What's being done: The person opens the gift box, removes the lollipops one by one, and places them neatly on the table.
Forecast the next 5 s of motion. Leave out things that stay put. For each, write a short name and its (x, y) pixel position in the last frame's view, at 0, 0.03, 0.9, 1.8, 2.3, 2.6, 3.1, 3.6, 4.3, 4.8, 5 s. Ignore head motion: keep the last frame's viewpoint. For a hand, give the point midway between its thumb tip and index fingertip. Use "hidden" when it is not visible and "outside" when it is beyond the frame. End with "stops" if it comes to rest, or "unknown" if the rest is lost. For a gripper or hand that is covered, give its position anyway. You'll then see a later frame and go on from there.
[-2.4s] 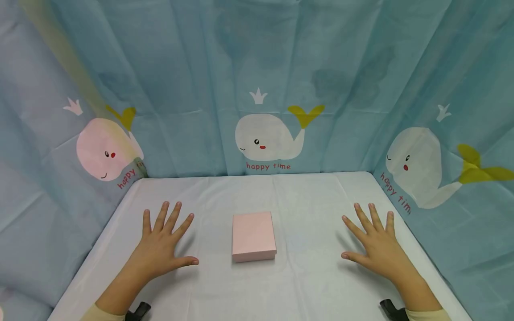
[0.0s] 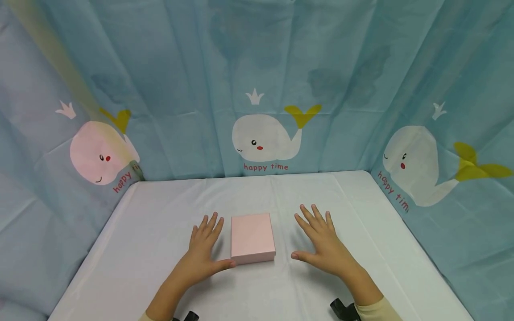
pink square box lid: (252, 235) (252, 235) (252, 235) (252, 236) (253, 235) (253, 235) (253, 234) (253, 233) (254, 229) (251, 225) (250, 224)
right hand: (289, 237) (288, 237) (270, 243) (266, 244) (267, 244) (268, 243) (268, 243) (269, 242) (271, 237) (270, 233) (270, 229)

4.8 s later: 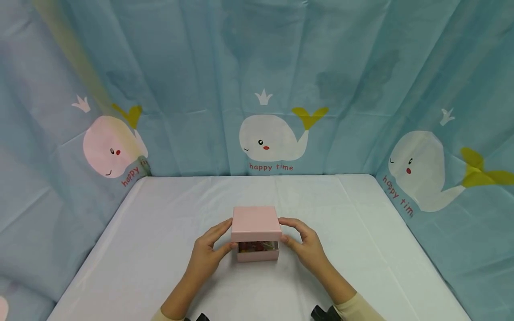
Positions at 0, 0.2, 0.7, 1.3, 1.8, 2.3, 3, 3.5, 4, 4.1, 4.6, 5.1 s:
pink square box lid: (256, 223) (255, 222) (254, 220) (255, 221) (248, 221) (231, 222) (200, 224) (179, 230) (184, 239) (184, 240) stops
left hand: (229, 234) (226, 231) (226, 229) (224, 226) (217, 225) (200, 230) (168, 238) (147, 243) (154, 250) (156, 252) (157, 258) (156, 258)
right hand: (275, 231) (275, 227) (274, 222) (273, 221) (269, 225) (250, 231) (217, 232) (193, 237) (195, 244) (197, 246) stops

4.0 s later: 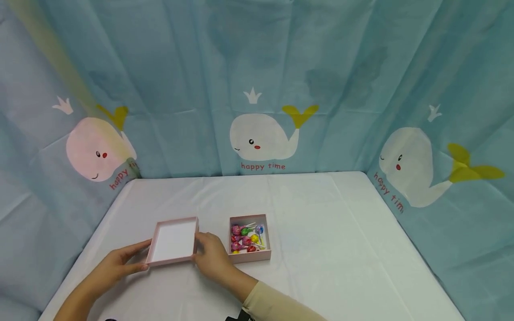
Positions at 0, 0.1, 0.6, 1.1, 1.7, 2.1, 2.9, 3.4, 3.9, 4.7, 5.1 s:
left hand: (143, 254) (145, 256) (146, 262) (145, 262) (149, 246) (172, 237) (224, 239) (231, 240) stops
right hand: (185, 247) (187, 249) (187, 254) (187, 253) (186, 247) (211, 231) (234, 216) (231, 227) (229, 227) stops

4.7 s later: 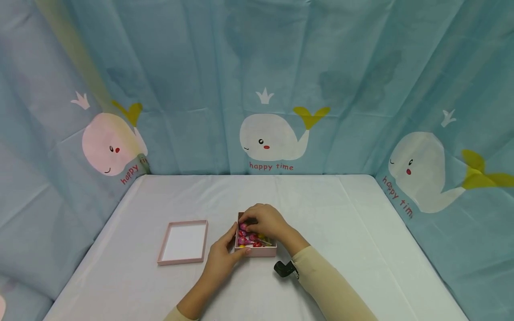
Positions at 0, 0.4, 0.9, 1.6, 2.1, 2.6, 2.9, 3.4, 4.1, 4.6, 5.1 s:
pink lollipop: (243, 226) (243, 223) (259, 207) (291, 206) (294, 209) (293, 212) stops
right hand: (236, 228) (235, 225) (251, 208) (285, 205) (288, 208) (286, 212) (287, 213) (287, 212) (282, 206) (257, 211) (242, 226)

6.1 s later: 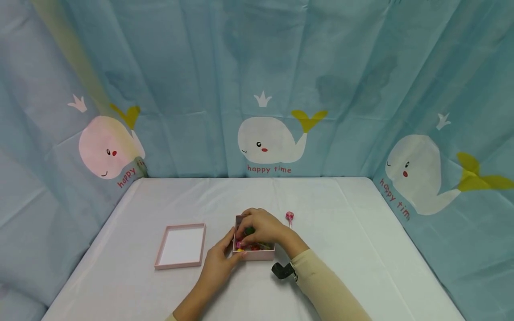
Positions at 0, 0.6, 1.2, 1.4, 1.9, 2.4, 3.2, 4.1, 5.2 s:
pink lollipop: (239, 244) (240, 244) (242, 245) (242, 245) (241, 240) (243, 229) (271, 212) (303, 204) (301, 214)
right hand: (233, 243) (234, 247) (233, 250) (233, 251) (234, 245) (235, 231) (263, 215) (296, 203) (296, 213)

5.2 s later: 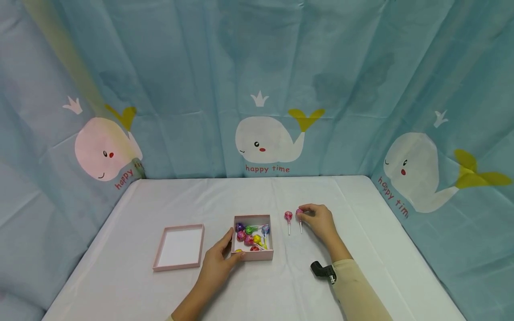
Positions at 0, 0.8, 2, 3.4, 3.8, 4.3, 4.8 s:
right hand: (294, 213) (294, 212) (295, 208) (263, 212) (252, 219) (245, 231) (241, 237)

